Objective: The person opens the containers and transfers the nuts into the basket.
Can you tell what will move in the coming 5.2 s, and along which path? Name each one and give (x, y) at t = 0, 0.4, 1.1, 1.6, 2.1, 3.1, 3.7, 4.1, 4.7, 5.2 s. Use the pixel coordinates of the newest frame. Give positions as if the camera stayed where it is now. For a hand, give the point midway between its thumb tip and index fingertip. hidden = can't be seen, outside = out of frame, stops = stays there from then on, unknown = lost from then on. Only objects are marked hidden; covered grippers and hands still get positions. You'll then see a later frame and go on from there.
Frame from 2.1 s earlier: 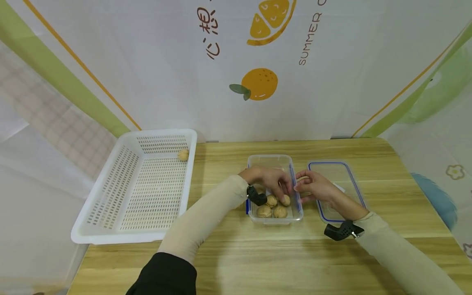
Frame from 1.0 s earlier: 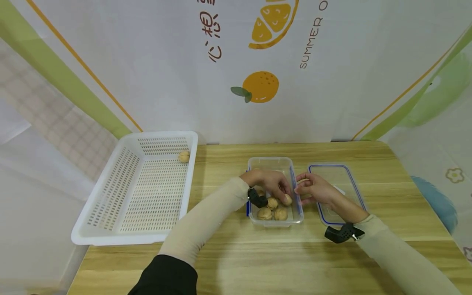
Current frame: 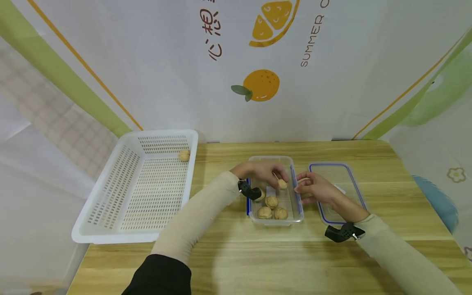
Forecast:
small walnut: (282, 184) (280, 178) (270, 156) (246, 142) (215, 133) (176, 143) (168, 150) (167, 153) (171, 155) (171, 156)
left hand: (280, 185) (278, 180) (268, 158) (244, 143) (212, 134) (172, 142) (165, 150) (164, 152) (168, 155) (168, 155)

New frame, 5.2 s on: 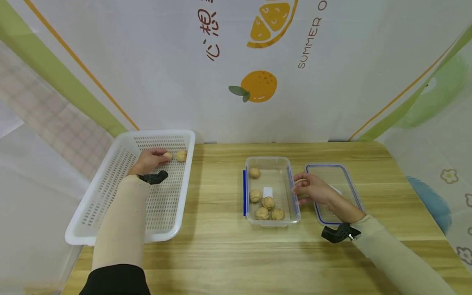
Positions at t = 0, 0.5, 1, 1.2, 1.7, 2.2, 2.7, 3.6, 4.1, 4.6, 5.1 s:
left hand: (164, 155) (163, 155) (158, 150) (155, 146) (154, 138) (167, 136) (185, 140) (227, 151) (248, 159) (266, 170) (272, 182)

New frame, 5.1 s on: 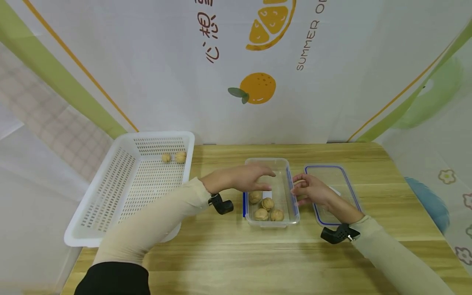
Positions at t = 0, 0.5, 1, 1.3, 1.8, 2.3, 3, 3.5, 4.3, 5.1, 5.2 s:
walnut: (268, 204) (268, 204) (268, 204) (268, 204) (268, 204) (269, 204) (270, 196) (273, 191) (270, 176) (258, 162) (256, 159)
left hand: (271, 183) (273, 194) (271, 198) (270, 203) (268, 206) (267, 207) (272, 200) (273, 195) (272, 181) (260, 164) (257, 161)

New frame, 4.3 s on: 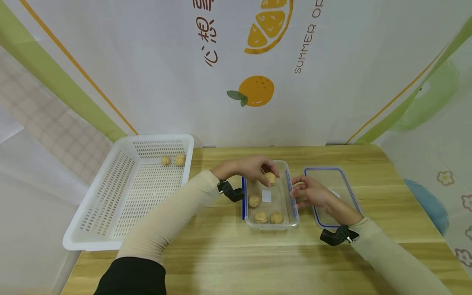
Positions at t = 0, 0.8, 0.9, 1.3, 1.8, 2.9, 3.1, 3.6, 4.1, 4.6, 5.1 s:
walnut: (269, 178) (257, 164) (255, 161) (243, 155) (223, 151) (175, 145) (169, 146) (159, 146) (154, 154) (151, 159) (152, 161)
left hand: (271, 183) (258, 166) (256, 163) (244, 156) (224, 152) (175, 143) (168, 144) (158, 144) (153, 152) (150, 157) (150, 158)

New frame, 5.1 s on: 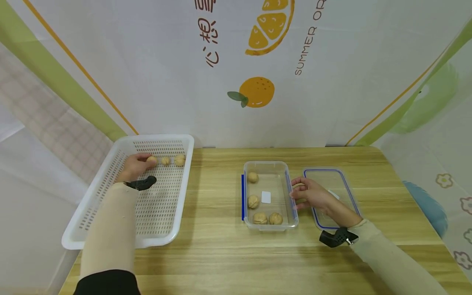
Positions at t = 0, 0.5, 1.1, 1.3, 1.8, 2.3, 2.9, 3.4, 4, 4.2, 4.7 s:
left hand: (150, 159) (148, 158) (148, 156) (148, 154) (144, 145) (150, 134) (175, 132) (198, 140) (222, 152) (233, 157) (256, 171)

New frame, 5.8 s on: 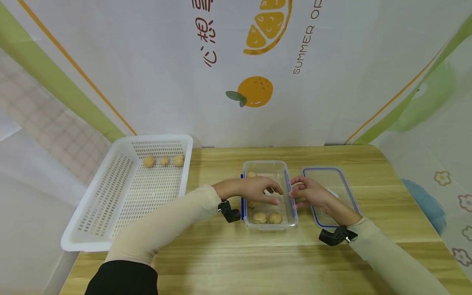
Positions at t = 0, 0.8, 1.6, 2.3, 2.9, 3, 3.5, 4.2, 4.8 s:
walnut: (275, 218) (275, 218) (276, 218) (278, 216) (276, 212) (276, 210) (274, 195) (265, 170) (248, 161)
left hand: (278, 199) (278, 214) (277, 222) (278, 219) (276, 212) (276, 211) (275, 196) (264, 170) (246, 159)

